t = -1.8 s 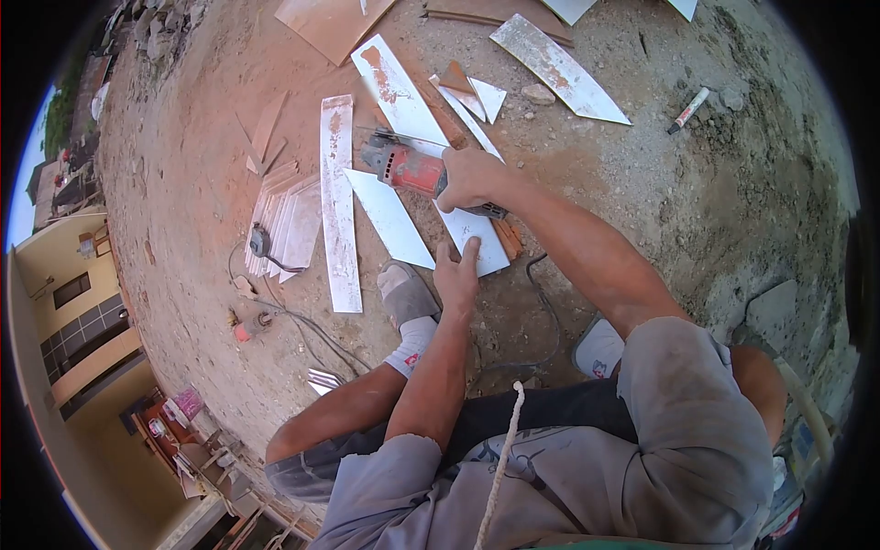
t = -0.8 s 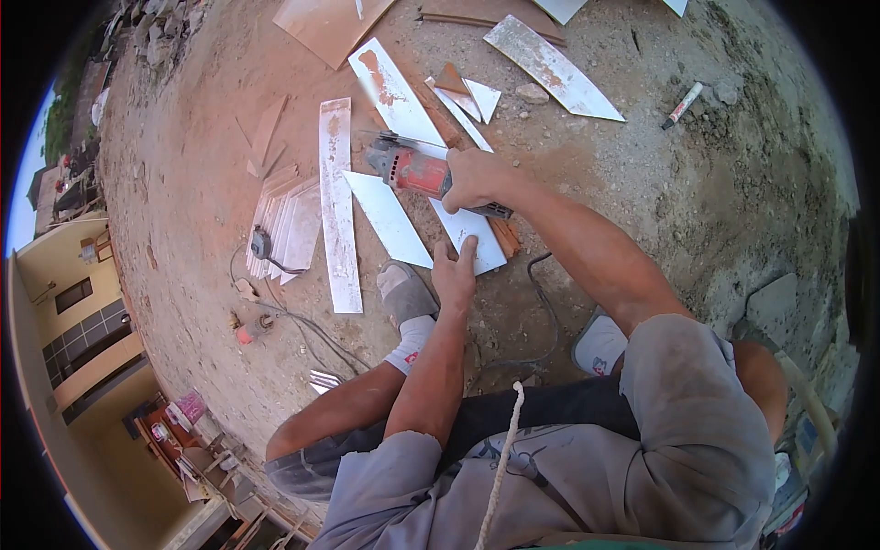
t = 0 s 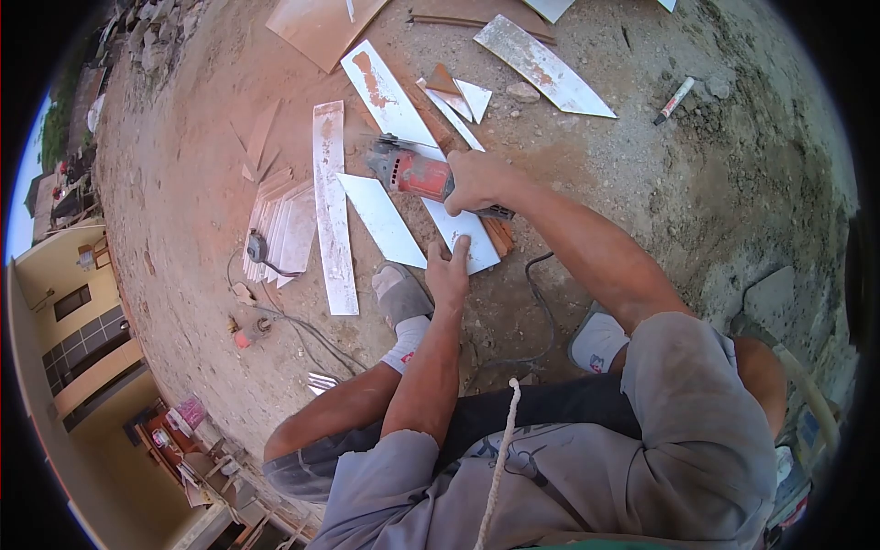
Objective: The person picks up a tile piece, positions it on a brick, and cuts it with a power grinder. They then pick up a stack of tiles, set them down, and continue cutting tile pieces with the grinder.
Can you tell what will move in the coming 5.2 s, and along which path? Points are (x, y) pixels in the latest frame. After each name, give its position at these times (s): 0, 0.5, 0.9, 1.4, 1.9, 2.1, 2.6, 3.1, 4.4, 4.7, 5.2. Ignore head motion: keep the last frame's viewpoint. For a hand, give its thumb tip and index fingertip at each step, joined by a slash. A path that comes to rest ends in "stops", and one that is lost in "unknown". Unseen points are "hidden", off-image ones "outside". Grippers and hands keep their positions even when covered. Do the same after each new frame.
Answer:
red angle grinder: (425, 175) (426, 175) (439, 179) (441, 178) (450, 181) (453, 183) (460, 186) (468, 186) (471, 188) (467, 186) (451, 180)
left hand: (465, 236)/(454, 255) (464, 236)/(454, 255) (463, 237)/(454, 256) (463, 236)/(452, 255) (461, 237)/(453, 253) (463, 236)/(454, 253) (464, 236)/(454, 255) (463, 237)/(454, 254) (467, 240)/(427, 214) (464, 239)/(433, 220) (468, 240)/(424, 216)
right hand: (460, 210)/(463, 174) (460, 211)/(466, 175) (473, 213)/(477, 177) (472, 214)/(477, 178) (483, 218)/(487, 181) (485, 217)/(489, 180) (493, 220)/(498, 184) (500, 223)/(504, 186) (506, 224)/(506, 186) (501, 222)/(503, 186) (486, 214)/(485, 179)

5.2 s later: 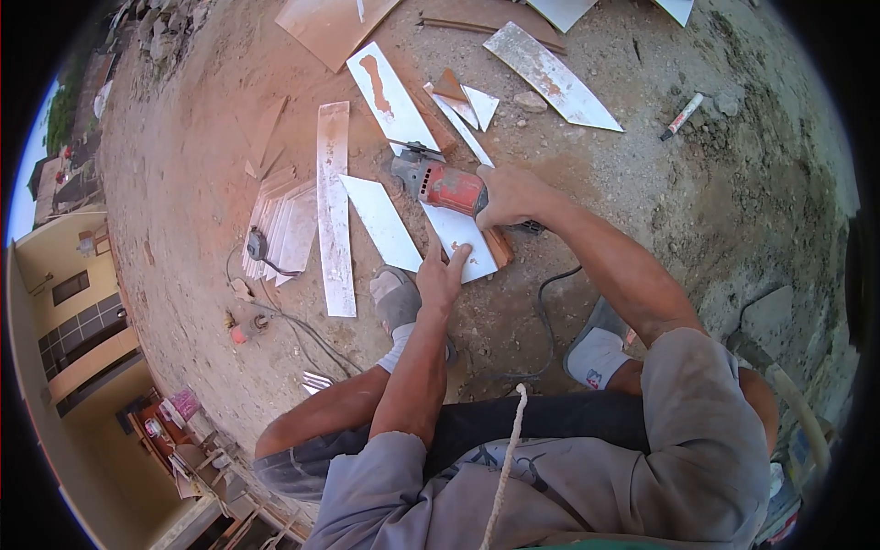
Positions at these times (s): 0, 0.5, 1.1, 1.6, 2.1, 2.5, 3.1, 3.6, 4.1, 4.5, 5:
red angle grinder: (454, 188) (402, 158) (551, 129) (599, 160) (608, 178) (602, 178) (571, 190) (561, 162) (573, 176) (608, 209) (620, 206)
white tile piece with one pointed end: (445, 217) (437, 219) (418, 256) (409, 293) (425, 302) (426, 312) (414, 298) stops
white parallelogram tile piece: (381, 223) (381, 223) (381, 223) (381, 223) (381, 223) (381, 223) (381, 223) (384, 224) (387, 245) (456, 252) (456, 247)
left hand: (468, 248)/(426, 222) (465, 245)/(427, 222) (433, 210)/(470, 182) (431, 250)/(443, 201) (487, 231)/(438, 221) (490, 241)/(437, 243) (406, 226)/(367, 229) (405, 219)/(358, 211) (406, 237)/(351, 233) (477, 245)/(417, 233) (482, 243)/(415, 225)
right hand: (487, 224)/(489, 188) (437, 201)/(441, 159) (542, 190)/(557, 153) (567, 240)/(586, 182) (575, 248)/(594, 190) (571, 241)/(589, 187) (545, 249)/(568, 201) (536, 215)/(557, 174) (549, 226)/(564, 194) (579, 265)/(592, 213) (591, 258)/(602, 212)

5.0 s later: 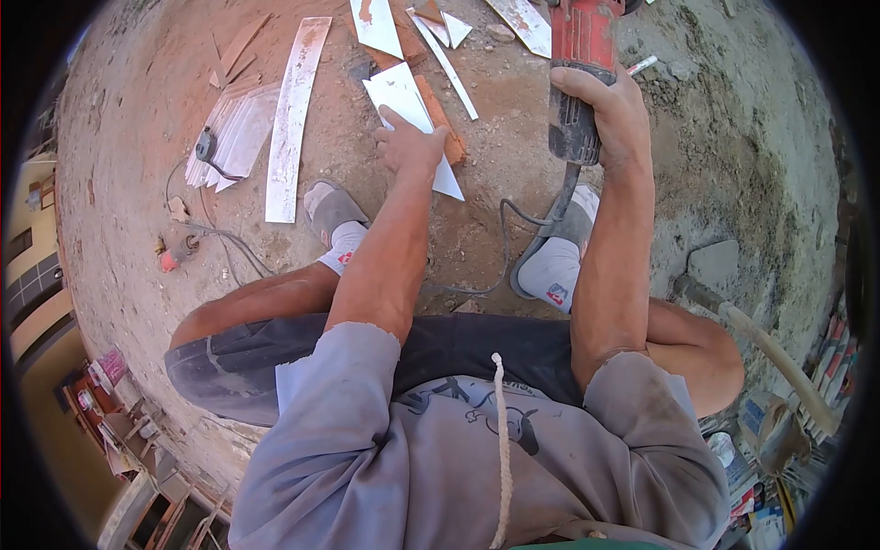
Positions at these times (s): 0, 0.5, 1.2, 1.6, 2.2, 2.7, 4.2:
red angle grinder: (583, 48) (562, 46) (564, 50) (563, 55) (564, 56) (564, 52) (547, 54)
left hand: (440, 134)/(377, 112) (439, 136)/(384, 110) (443, 177)/(415, 124) (451, 213)/(463, 179) (443, 199)/(460, 190) (450, 204)/(468, 189) (435, 126)/(376, 105)
right hand: (561, 76)/(566, 65) (540, 75)/(550, 67) (542, 78)/(549, 73) (540, 90)/(548, 76) (540, 90)/(548, 79) (539, 89)/(546, 80) (523, 86)/(534, 74)

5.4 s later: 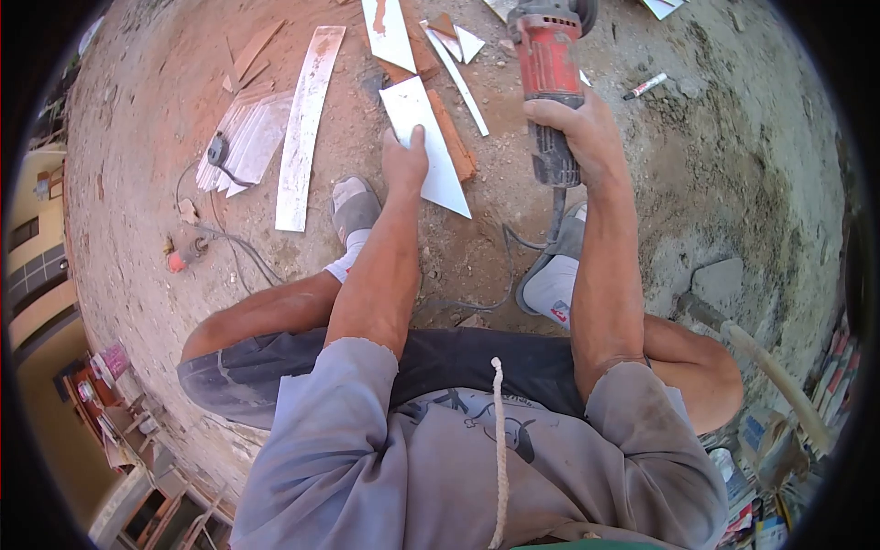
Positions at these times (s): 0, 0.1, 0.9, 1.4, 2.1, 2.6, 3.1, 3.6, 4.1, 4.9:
red angle grinder: (553, 74) (549, 73) (517, 72) (442, 106) (397, 109) (395, 111) (397, 114) (395, 114) (399, 116) (416, 122)
white tile piece with one pointed end: (413, 88) (409, 89) (389, 96) (402, 87) (418, 76) stops
left hand: (420, 131)/(386, 125) (406, 135)/(394, 129) (408, 143)/(404, 141) (408, 146)/(404, 154) (401, 155)/(403, 157) (405, 150)/(404, 151) stops
right hand: (530, 107)/(542, 95) (530, 107)/(540, 98) (504, 112)/(520, 96) (466, 144)/(475, 112) (431, 134)/(432, 113) (426, 140)/(431, 118) (428, 141)/(433, 121) (427, 143)/(432, 121) (431, 145)/(435, 125) (447, 153)/(451, 131)

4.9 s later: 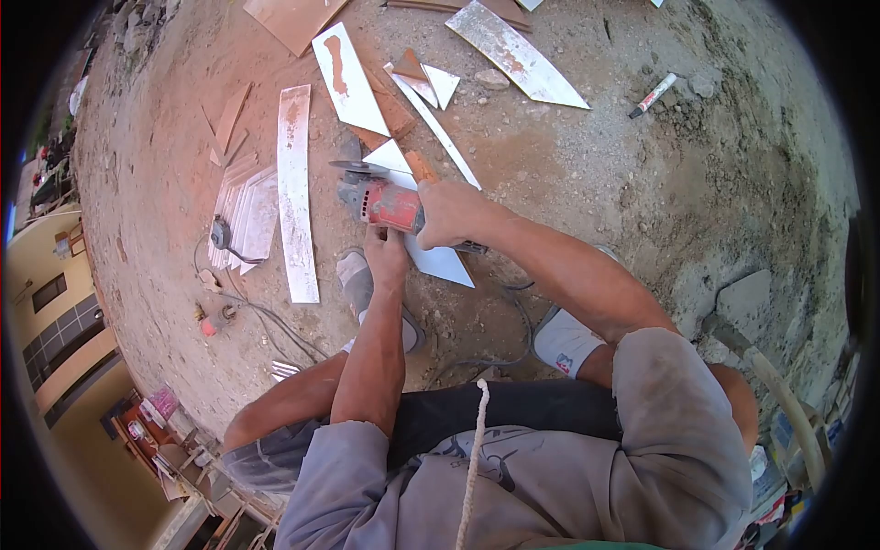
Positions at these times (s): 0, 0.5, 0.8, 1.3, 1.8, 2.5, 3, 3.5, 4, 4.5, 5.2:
red angle grinder: (395, 206) (410, 210) (420, 214) (433, 217) (448, 221) (471, 176) (471, 152) (457, 185) (405, 196) (404, 181) (404, 177)
white tile piece with one pointed end: (389, 155) (390, 155) (390, 155) (390, 155) (381, 160) (396, 245) (395, 239) (406, 248) (423, 230) stops
white parallelogram tile piece: (417, 231) (419, 236) (421, 238) (422, 239) (416, 228) (350, 246) stops
left hand: (395, 220)/(393, 214) (395, 217)/(394, 213) (395, 218)/(396, 218) (394, 218)/(396, 225) (399, 215)/(391, 218) (366, 236)/(319, 235) (455, 229)/(388, 215) (444, 253)/(407, 210) (407, 233)/(401, 237) (409, 234)/(411, 236) (409, 232)/(412, 231)
right hand: (432, 238)/(435, 204) (446, 246)/(451, 211) (456, 249)/(460, 215) (470, 255)/(475, 217) (484, 265)/(489, 222) (475, 239)/(492, 183) (465, 217)/(483, 174) (447, 240)/(487, 197) (413, 242)/(444, 208) (410, 228)/(438, 197) (403, 224)/(434, 194)

